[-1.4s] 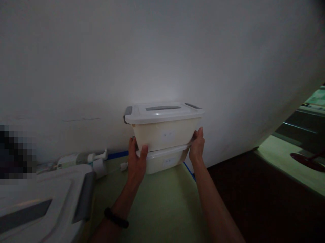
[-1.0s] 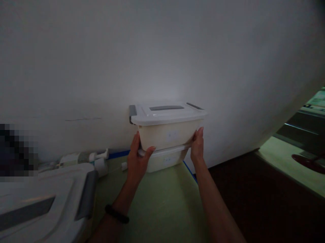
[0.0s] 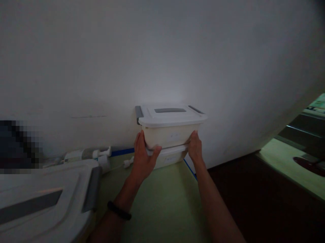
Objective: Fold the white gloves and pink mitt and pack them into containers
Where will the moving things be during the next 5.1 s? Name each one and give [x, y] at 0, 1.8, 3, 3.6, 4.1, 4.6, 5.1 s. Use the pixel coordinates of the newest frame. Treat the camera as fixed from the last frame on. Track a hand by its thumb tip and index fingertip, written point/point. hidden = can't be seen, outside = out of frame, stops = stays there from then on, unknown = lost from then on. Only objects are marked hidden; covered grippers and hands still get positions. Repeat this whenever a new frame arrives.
white lid with gray handle: [36, 203] [16, 223] [62, 218] [64, 214] stops
left hand: [161, 147]/[147, 131] outside unknown
right hand: [197, 130]/[189, 129] [73, 180]/[91, 159] [59, 203]/[66, 184] [51, 205]/[66, 197] [124, 170]/[126, 166] [125, 174]/[126, 169] [131, 182]/[130, 193]

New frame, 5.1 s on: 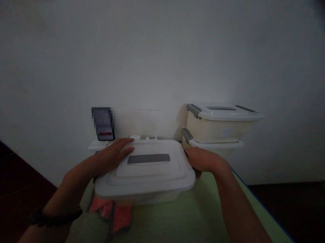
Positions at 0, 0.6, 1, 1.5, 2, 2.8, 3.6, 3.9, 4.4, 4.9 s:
white lid with gray handle: [148, 167] [148, 167] [148, 173] [160, 149] [160, 157] [158, 155] [164, 154] [165, 155] [159, 154] [165, 160]
left hand: [132, 149]/[133, 141] [133, 150]/[133, 142] [135, 149]/[137, 141] [126, 138]/[133, 122] [128, 136]/[133, 128] [127, 137]/[128, 134] [135, 137]/[134, 122] [136, 145]/[133, 124] [131, 146]/[130, 121] [128, 140]/[135, 127]
right hand: [187, 161]/[185, 170] [152, 163]/[154, 151] [145, 166]/[159, 162] [163, 144]/[177, 143] [160, 150]/[177, 151] [167, 140]/[179, 150] [161, 146]/[169, 143] [151, 145]/[168, 148] [146, 144]/[160, 145] [154, 148]/[171, 152]

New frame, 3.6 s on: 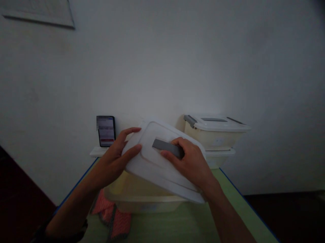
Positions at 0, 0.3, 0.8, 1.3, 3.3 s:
white lid with gray handle: [165, 159] [165, 160] [158, 159] [165, 165] [236, 219]
left hand: [141, 144]/[139, 131] [141, 151]/[138, 131] [137, 151]/[135, 129] [135, 146]/[139, 135] [148, 182]/[154, 171]
right hand: [162, 152]/[169, 149] [154, 151]/[168, 154] [150, 150]/[161, 151] [156, 154]/[171, 157] [207, 181]/[211, 178]

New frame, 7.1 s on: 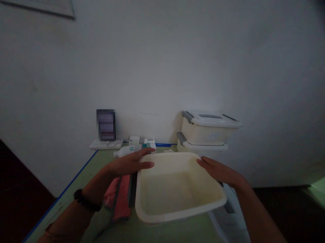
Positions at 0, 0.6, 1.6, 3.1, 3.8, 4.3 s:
cream plastic tub with gray latches: [178, 186] [175, 179] stops
pink cloth mitt with checkered trim: [118, 194] [118, 194] [126, 145] [159, 140] [158, 163] [172, 151]
left hand: [154, 164]/[158, 153] [125, 164]/[126, 162] [132, 135]/[123, 134] [129, 117]/[129, 121] [167, 147]/[164, 151] [150, 142]/[144, 143]
right hand: [197, 160]/[194, 164] [177, 173]/[176, 161] [162, 155]/[160, 141] [189, 143]/[189, 146] [166, 149]/[161, 148] [195, 128]/[191, 128]

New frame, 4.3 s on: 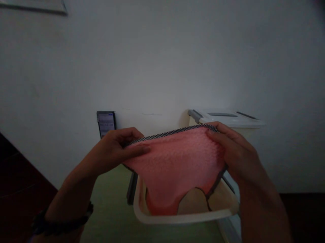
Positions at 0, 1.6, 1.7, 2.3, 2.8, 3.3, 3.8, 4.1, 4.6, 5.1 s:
pink cloth mitt with checkered trim: [177, 163] [171, 146] [177, 147] [189, 152] [187, 164] [178, 151] [178, 155] [183, 149] [177, 157] [167, 147]
right hand: [206, 132]/[200, 131] [201, 130]/[193, 129] [205, 126]/[195, 123] [197, 138]/[196, 132] [204, 144]/[197, 136] [201, 137]/[195, 134] [204, 127]/[195, 130] [210, 124]/[203, 127] [204, 140]/[199, 123] [201, 136]/[202, 122]

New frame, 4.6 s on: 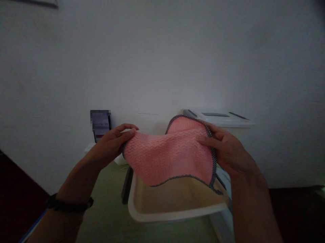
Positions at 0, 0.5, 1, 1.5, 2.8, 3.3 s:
pink cloth mitt with checkered trim: [172, 155] [161, 146] [161, 142] [164, 147] [162, 175] [178, 171]
left hand: [137, 132]/[138, 131] [136, 134]/[133, 116] [129, 144]/[123, 147] [126, 128]/[121, 124] [166, 154]/[165, 152] [159, 167]/[157, 153]
right hand: [197, 138]/[193, 122] [195, 135]/[196, 121] [204, 139]/[207, 145] [203, 135]/[209, 146] [172, 152]/[174, 152] [190, 139]/[183, 137]

